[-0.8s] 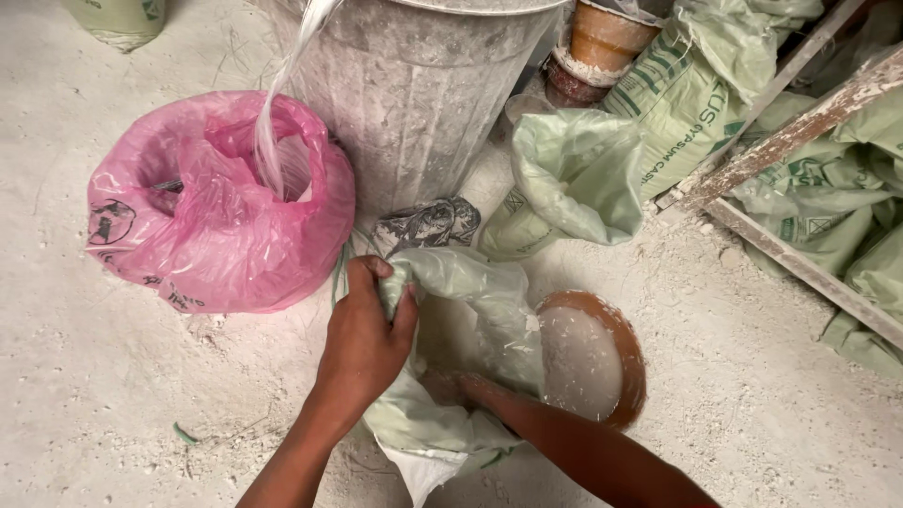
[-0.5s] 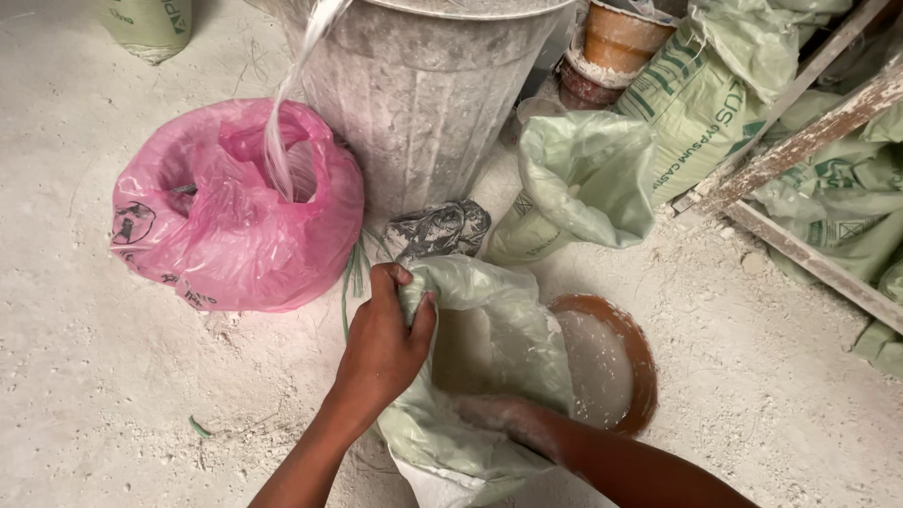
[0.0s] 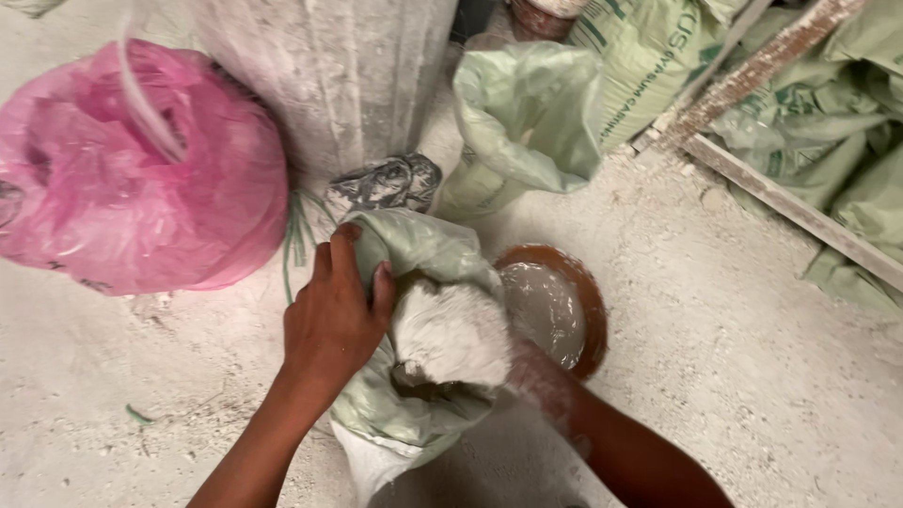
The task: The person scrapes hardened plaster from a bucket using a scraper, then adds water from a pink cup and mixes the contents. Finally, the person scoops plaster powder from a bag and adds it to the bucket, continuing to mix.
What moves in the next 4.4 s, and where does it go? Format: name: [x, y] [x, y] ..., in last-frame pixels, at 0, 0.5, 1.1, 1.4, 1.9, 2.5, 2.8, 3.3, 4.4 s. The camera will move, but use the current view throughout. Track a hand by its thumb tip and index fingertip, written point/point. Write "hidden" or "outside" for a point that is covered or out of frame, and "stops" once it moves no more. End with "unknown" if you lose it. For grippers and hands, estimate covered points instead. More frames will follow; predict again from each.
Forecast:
open light green plaster bag: [416, 339] [419, 338] [415, 338] [411, 344] [397, 332] [424, 337] [422, 338] [419, 337] [393, 305]
left hand: [386, 268]/[352, 229] [385, 270]/[351, 228] [382, 299]/[367, 221] [373, 307]/[365, 231] [344, 286]/[337, 218] [379, 281]/[375, 216] [364, 271]/[357, 214] [361, 277]/[354, 216] [298, 235]/[324, 267]
right hand: [418, 321]/[410, 298] [527, 288]/[521, 277] [436, 342]/[429, 332] [369, 279]/[381, 260] [350, 356]/[350, 334] [400, 352]/[393, 324] [502, 299]/[493, 277] [564, 279]/[561, 282] [455, 238]/[440, 232]

